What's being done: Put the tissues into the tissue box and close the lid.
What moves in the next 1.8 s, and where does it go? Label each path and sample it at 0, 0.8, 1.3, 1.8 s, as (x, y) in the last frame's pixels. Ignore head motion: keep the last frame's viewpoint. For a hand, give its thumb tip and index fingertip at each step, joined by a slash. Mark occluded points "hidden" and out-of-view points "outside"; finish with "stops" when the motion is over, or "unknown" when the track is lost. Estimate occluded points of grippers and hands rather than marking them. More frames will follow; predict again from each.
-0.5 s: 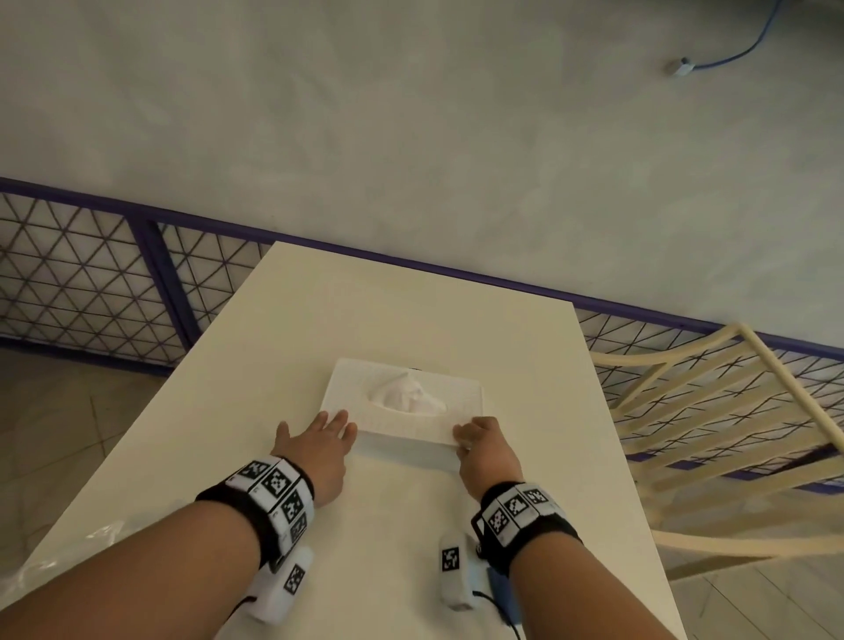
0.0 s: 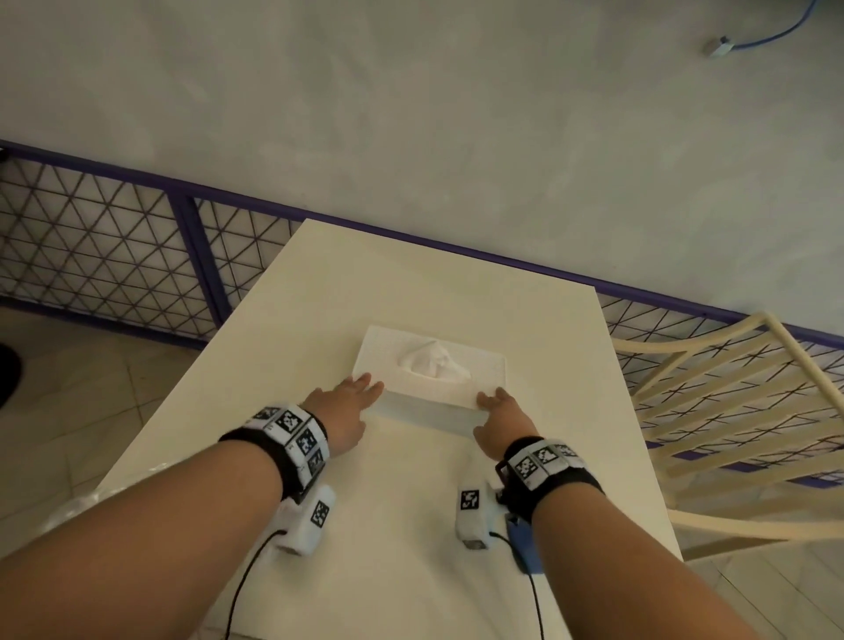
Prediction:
clear plastic tissue wrapper: (82, 505) (188, 505) (215, 416) (423, 428)
left hand: (361, 421)/(381, 378) (147, 505)/(131, 491) (227, 406)/(244, 383) (374, 433)/(383, 416)
right hand: (486, 428)/(479, 392) (148, 562)/(204, 587) (303, 419)/(311, 393) (477, 445)/(466, 424)

